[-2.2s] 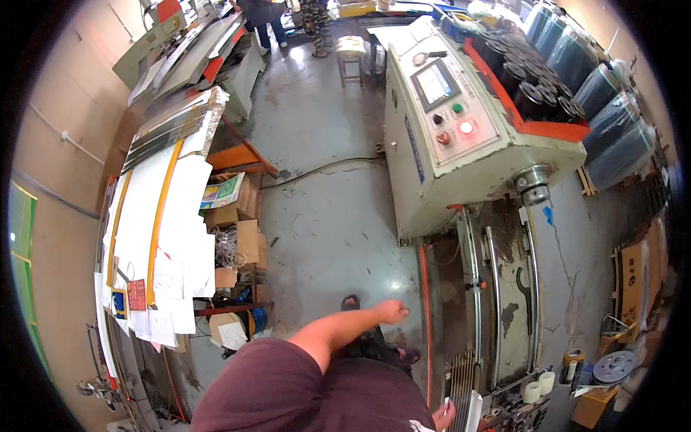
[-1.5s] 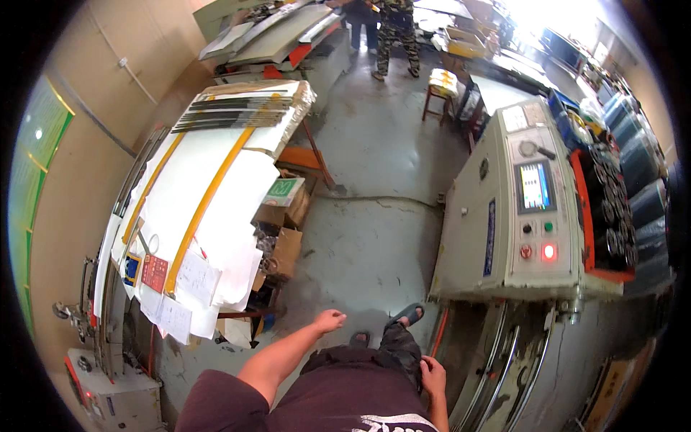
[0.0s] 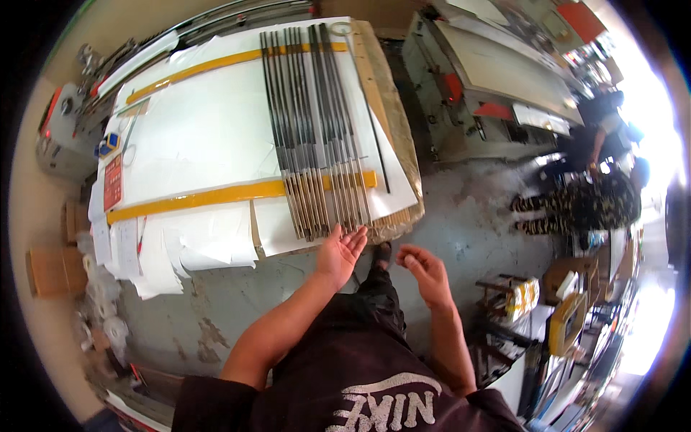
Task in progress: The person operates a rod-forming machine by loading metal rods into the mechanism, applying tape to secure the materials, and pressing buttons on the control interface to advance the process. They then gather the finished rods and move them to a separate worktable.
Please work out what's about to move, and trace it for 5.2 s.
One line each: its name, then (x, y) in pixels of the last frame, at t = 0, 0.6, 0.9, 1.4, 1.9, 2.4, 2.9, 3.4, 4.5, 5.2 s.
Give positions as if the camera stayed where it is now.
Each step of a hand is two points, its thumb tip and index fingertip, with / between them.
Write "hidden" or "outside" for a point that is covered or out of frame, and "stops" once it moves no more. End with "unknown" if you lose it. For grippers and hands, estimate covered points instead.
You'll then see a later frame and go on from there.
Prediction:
bundle of black metal rods: (337, 135) (334, 133) (332, 130) (335, 129) (337, 128) (342, 134) (337, 155) (243, 302) (152, 409) (152, 414)
left hand: (333, 225)/(348, 225) (330, 241)/(343, 231) (338, 246)/(342, 236) (339, 244)/(348, 239) (339, 250)/(342, 240) (344, 277)/(353, 265) (322, 326)/(330, 313) (281, 403)/(294, 393) outside/(225, 427) outside/(203, 426)
right hand: (408, 257)/(400, 249) (350, 93)/(343, 98) (332, 90)/(326, 95) (327, 79)/(317, 85) (328, 78)/(315, 90) (334, 94)/(322, 104) (334, 123)/(314, 134) (221, 290)/(205, 280) (142, 410)/(149, 415) (146, 410)/(153, 412)

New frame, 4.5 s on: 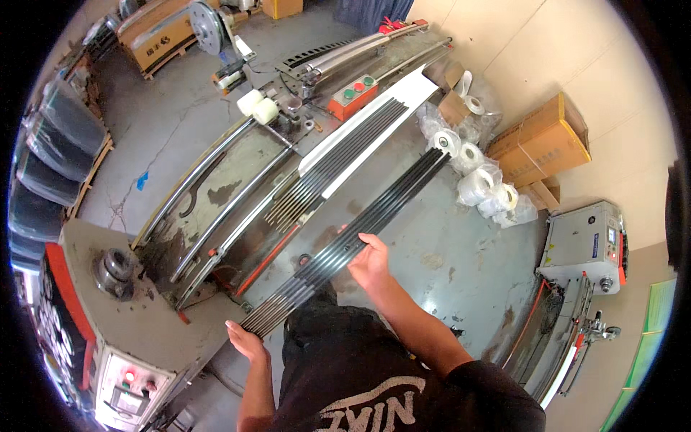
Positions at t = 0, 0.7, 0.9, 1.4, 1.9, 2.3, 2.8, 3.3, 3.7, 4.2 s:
bundle of black metal rods: (345, 246) (341, 155) (339, 159) stops
single black metal rod: hidden hidden hidden hidden hidden hidden (336, 142) (312, 78) (305, 85) (300, 83)
left hand: (226, 321)/(243, 324) (252, 252)/(262, 261) (247, 252)/(256, 260) (250, 236)/(259, 249) (268, 246)/(277, 254) (263, 246)/(269, 250) (248, 223)/(250, 226) (239, 141)/(240, 145) (234, 143)/(235, 147) (223, 123)/(215, 126)
right hand: (360, 234)/(346, 227) (354, 155)/(341, 158) (352, 158)/(343, 158) (352, 173)/(351, 178) (337, 192)/(334, 192) (327, 187)/(323, 185) (308, 175)/(305, 170) (291, 98)/(285, 93) (280, 105)/(277, 101) (277, 108)/(273, 104)

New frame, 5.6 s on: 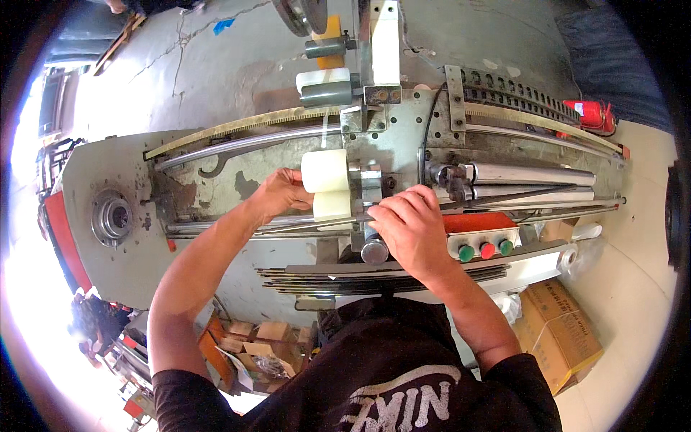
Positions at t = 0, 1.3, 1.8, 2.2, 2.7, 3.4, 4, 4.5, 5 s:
single black metal rod: (421, 207) (425, 203) (429, 202) (429, 198) (438, 184) (425, 176) (392, 184) (309, 196) (208, 189)
left hand: (318, 194)/(323, 188) (322, 215)/(314, 197) (320, 219)/(314, 183) (298, 212)/(291, 198) (317, 213)/(315, 181) (331, 222)/(334, 183) (334, 218)/(334, 183) (262, 217)/(260, 190) (166, 224)/(153, 203)
right hand: (375, 226)/(374, 212) (372, 214)/(373, 201) (373, 215)/(378, 200) (379, 204)/(384, 196) (392, 192)/(391, 182) (476, 264)/(483, 242) (373, 293)/(367, 280) (280, 292)/(275, 280) (221, 302)/(210, 288)

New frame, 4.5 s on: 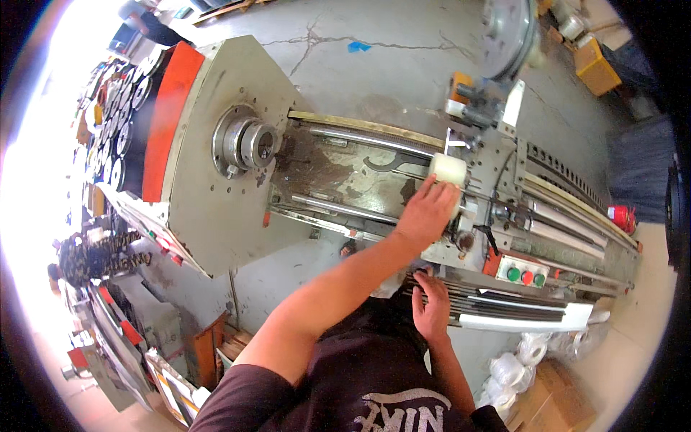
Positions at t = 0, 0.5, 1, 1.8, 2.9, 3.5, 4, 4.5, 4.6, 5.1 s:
single black metal rod: (502, 203) (394, 168) (396, 171) (377, 163) (364, 161) (355, 158) (348, 157) (340, 156) (339, 156) (328, 153)
left hand: (442, 212)/(455, 187) (305, 183)/(316, 151) (283, 178)/(292, 147) (282, 180)/(286, 148) (267, 171)/(272, 140) (262, 170)/(266, 137) (265, 167)/(271, 137) (271, 165)/(281, 141) (271, 164)/(280, 140) (250, 158)/(254, 141)
right hand: (417, 290)/(418, 276) (376, 281)/(383, 258) (496, 199)/(522, 185) (501, 201)/(522, 184) (485, 205)/(501, 185) (469, 206)/(488, 185) (454, 202)/(474, 181) (439, 200)/(458, 178) (435, 199)/(453, 177) (420, 196)/(440, 174)

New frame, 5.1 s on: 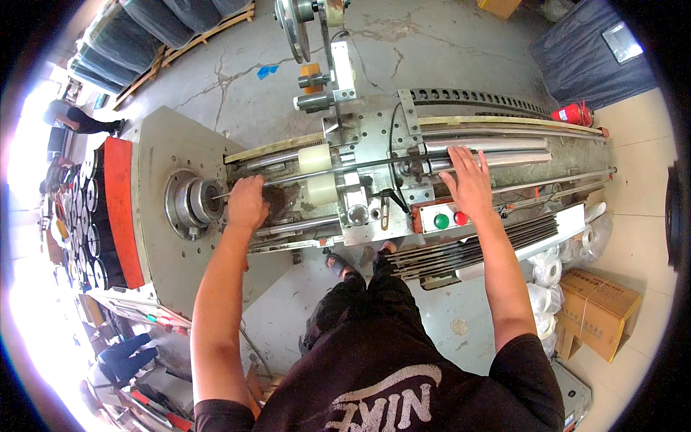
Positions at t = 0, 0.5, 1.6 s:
single black metal rod: (350, 166) (344, 169) (331, 172)
left hand: (263, 203)/(261, 184) (287, 198)/(286, 180) (280, 198)/(275, 182)
right hand: (444, 173)/(453, 149) (436, 175)/(445, 151) (416, 180)/(427, 154)

